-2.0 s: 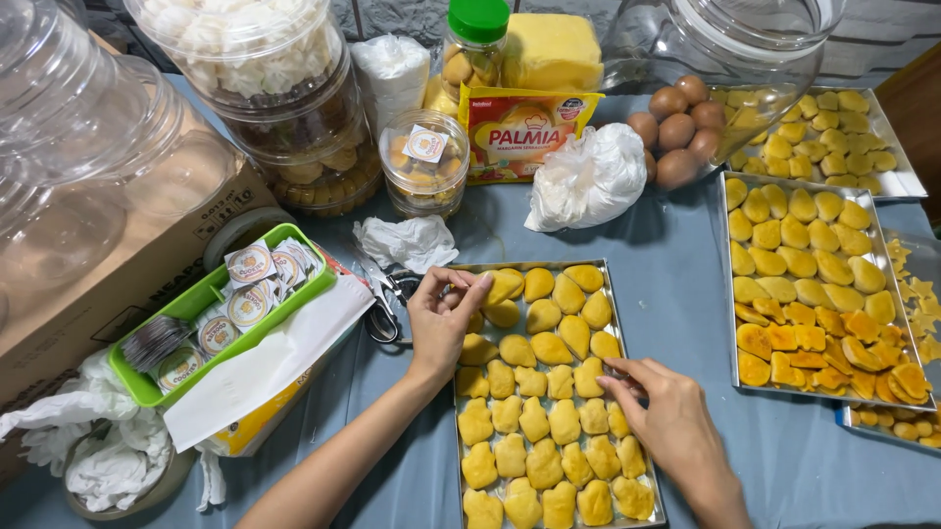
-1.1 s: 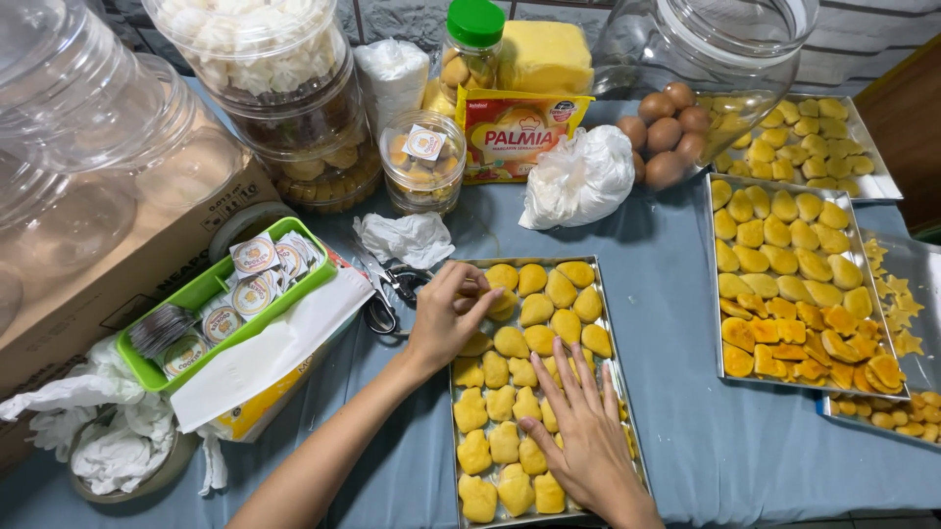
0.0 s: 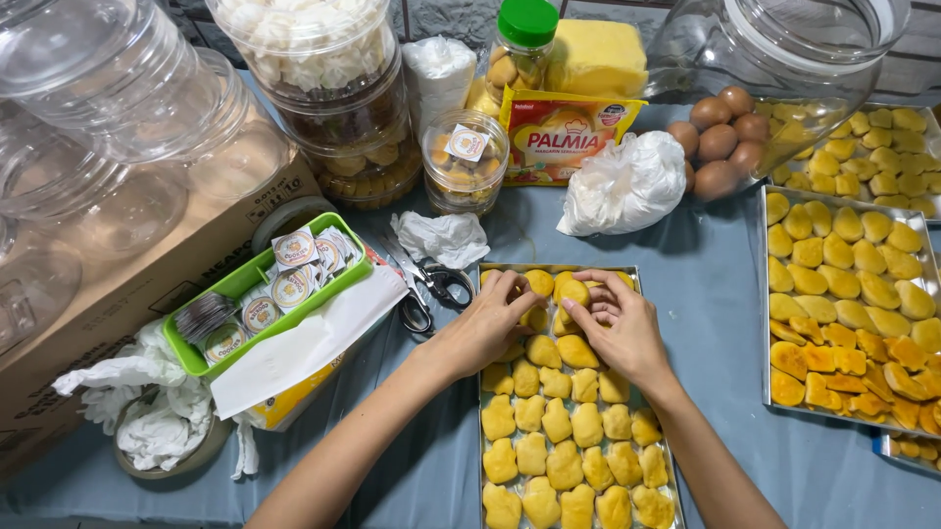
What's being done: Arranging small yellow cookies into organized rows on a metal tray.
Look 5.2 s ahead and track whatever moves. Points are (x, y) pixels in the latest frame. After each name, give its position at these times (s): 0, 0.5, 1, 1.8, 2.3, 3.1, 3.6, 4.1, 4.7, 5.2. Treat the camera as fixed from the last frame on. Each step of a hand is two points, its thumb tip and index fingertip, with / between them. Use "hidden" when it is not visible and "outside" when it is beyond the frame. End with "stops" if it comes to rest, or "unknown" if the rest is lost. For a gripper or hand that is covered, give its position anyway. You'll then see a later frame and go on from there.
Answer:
flower-shaped yellow cookie: (613, 385) (613, 385) (613, 385) (613, 385) (613, 385) (584, 384) stops
oval yellow cookie: (572, 292) (549, 304) (587, 274) (590, 298) stops
left hand: (533, 330)/(533, 309) (524, 342)/(534, 319) (529, 333)/(530, 315) (524, 330)/(532, 315) (521, 331)/(517, 317) (515, 323)/(528, 310) (520, 325)/(522, 316) (516, 327)/(522, 316) (512, 328)/(522, 325) (525, 331)/(534, 317)
right hand: (569, 306)/(577, 278) (549, 311)/(545, 286) (592, 284)/(595, 254) (596, 292)/(596, 276) (585, 306)/(597, 275) (590, 395)/(597, 377) (580, 382)/(595, 376) (586, 372)/(601, 379) (593, 383)/(590, 374) (582, 399)/(590, 373)

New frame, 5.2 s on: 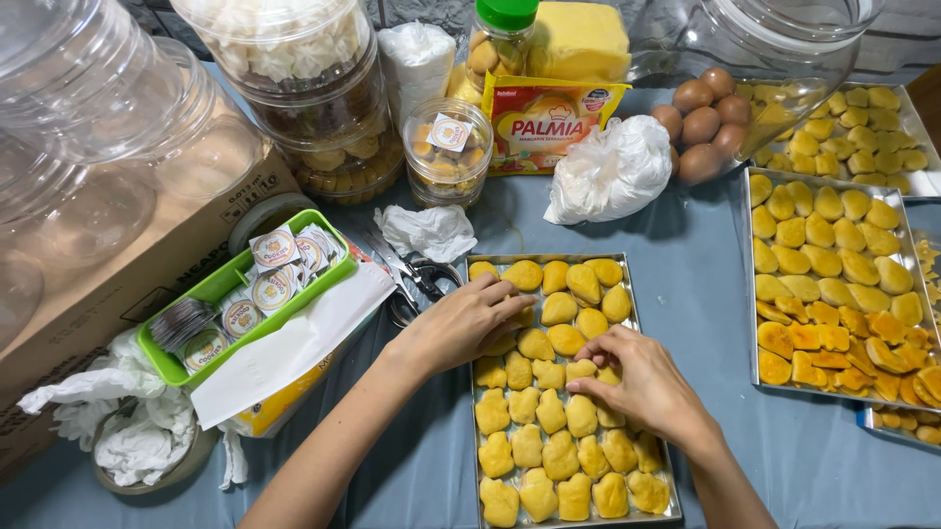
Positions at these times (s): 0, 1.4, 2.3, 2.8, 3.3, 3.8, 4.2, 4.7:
flower-shaped yellow cookie: (581, 372) (536, 295) (536, 293) (547, 291) (537, 300) (538, 299) (541, 304) (546, 314)
right hand: (576, 389)/(583, 362) (539, 300)/(539, 296) (537, 298)/(538, 280) (546, 292)/(549, 270) (541, 299)/(535, 285) (537, 297)/(533, 284) (542, 311)/(544, 296) (552, 335)/(559, 322)

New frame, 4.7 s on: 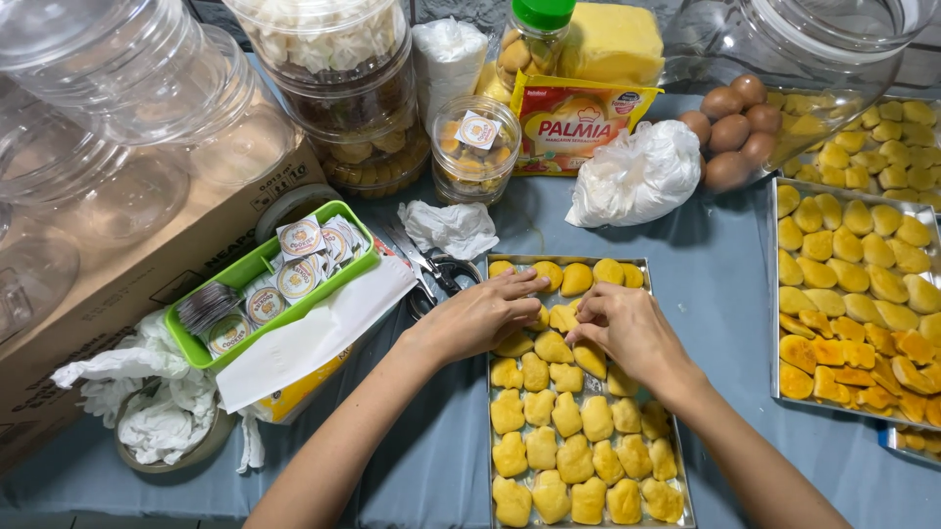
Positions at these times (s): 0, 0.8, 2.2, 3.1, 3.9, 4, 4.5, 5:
teardrop-shaped yellow cookie: hidden hidden (644, 349) (644, 349) (679, 371) (675, 371) (664, 363) (673, 366)
left hand: (532, 321)/(536, 320) (540, 326)/(545, 315) (525, 323)/(558, 312) (535, 327)/(556, 317) (585, 382)/(600, 331) (589, 381)/(604, 320) (587, 376)/(602, 323) (610, 350)/(608, 312)
right hand: (570, 337)/(578, 325) (562, 323)/(557, 306) (619, 381)/(616, 363) (604, 293)/(615, 254) (669, 371)/(658, 363) (654, 367)/(655, 366) (637, 365)/(653, 361) (633, 360)/(658, 365)

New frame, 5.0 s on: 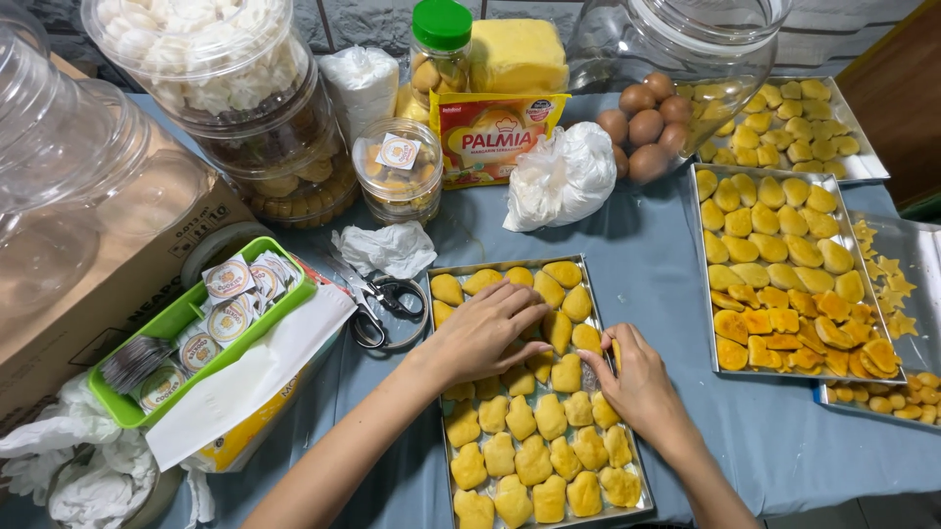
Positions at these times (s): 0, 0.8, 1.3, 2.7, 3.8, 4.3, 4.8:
teardrop-shaped yellow cookie: (616, 354) (613, 355) (615, 356) (550, 300) (552, 311) (557, 309) (562, 308)
teardrop-shaped yellow cookie: hidden (530, 315) (529, 316) (524, 318) (520, 325) stops
left hand: (550, 348)/(547, 311) (515, 335)/(528, 320) (502, 325)/(514, 322) (509, 371)/(495, 332) stops
right hand: (582, 354)/(606, 355) (580, 354)/(602, 352) (581, 354)/(604, 354) (526, 339)/(529, 301) (521, 335)/(517, 315) (526, 346)/(522, 333) (529, 337)/(524, 318)

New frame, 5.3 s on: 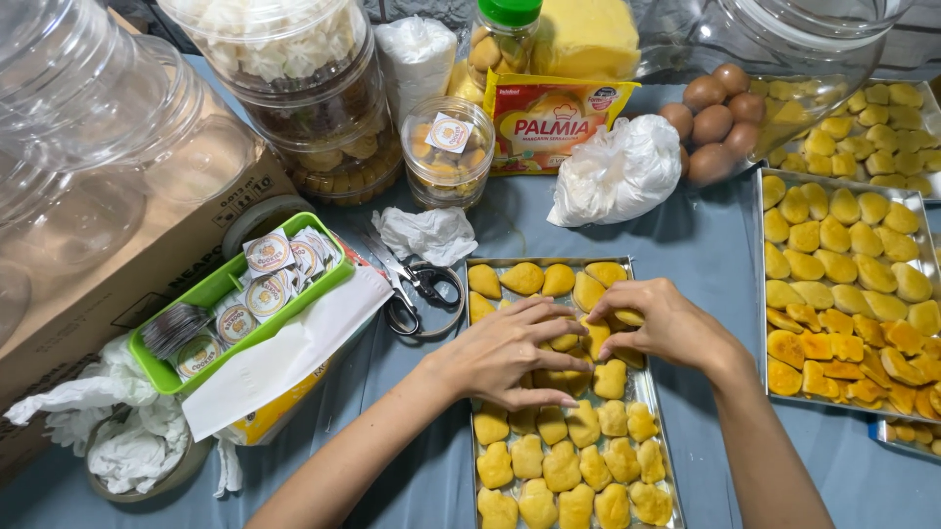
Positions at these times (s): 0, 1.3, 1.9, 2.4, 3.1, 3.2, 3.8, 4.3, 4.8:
teardrop-shaped yellow cookie: (628, 316) (681, 397) hidden hidden (682, 357) (680, 357) hidden hidden hidden
oval yellow cookie: (629, 348) (629, 348) (628, 349) (631, 346) (644, 380) (645, 382) (642, 389) stops
left hand: (573, 405)/(584, 370) (574, 419)/(592, 384) (579, 419)/(587, 384) (583, 421)/(590, 378) (608, 458)/(625, 396) (607, 456)/(625, 396) (606, 448)/(619, 399) (605, 441)/(619, 402) (609, 440)/(610, 401)
right hand: (597, 358)/(595, 326) (634, 388)/(637, 363) (636, 371)/(640, 345) (618, 372)/(649, 340) (664, 398)/(663, 384) (660, 391)/(651, 382) (669, 376)/(669, 395) (638, 389)/(648, 391) (641, 380)/(644, 397)

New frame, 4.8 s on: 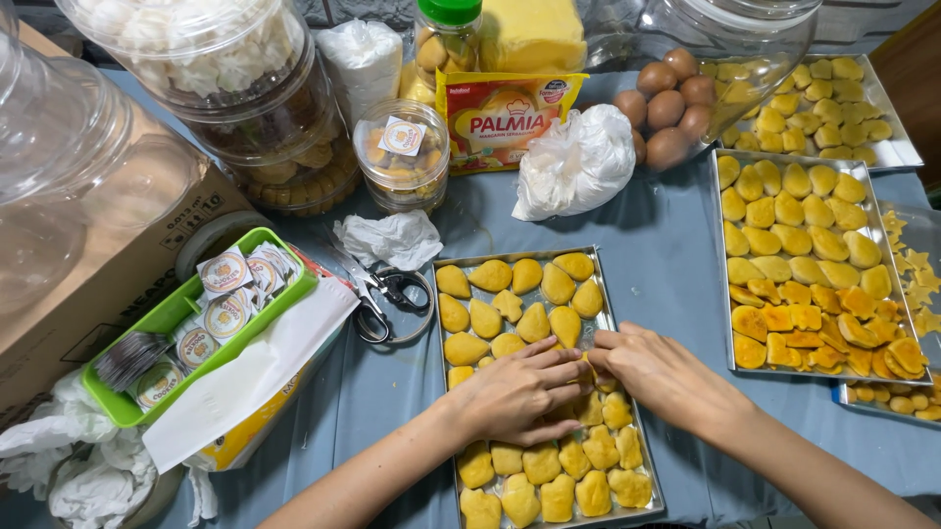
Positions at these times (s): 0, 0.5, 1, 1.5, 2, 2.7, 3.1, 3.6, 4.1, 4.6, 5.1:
teardrop-shaped yellow cookie: hidden hidden hidden (611, 326) (596, 338) stops
small scalloped yellow cookie: (629, 447) (629, 447) (629, 447) (629, 447) (629, 447) (629, 447) (639, 464) (635, 475) (639, 468) stops
left hand: (581, 429)/(581, 389) (583, 434)/(582, 389) (581, 433)/(576, 391) (581, 436)/(574, 389) (581, 436)/(576, 387) (562, 352)/(551, 321) (563, 357)/(556, 319) (531, 333)/(531, 322) (536, 335)/(534, 321) (545, 341)/(547, 329) (576, 402)/(602, 349)
right hand: (611, 366)/(615, 382) (616, 380)/(603, 370) (611, 381)/(611, 375) (598, 336)/(585, 312) (597, 328)/(585, 315) (645, 446)/(635, 422) (638, 489)/(622, 448) (636, 481)/(620, 450) stops

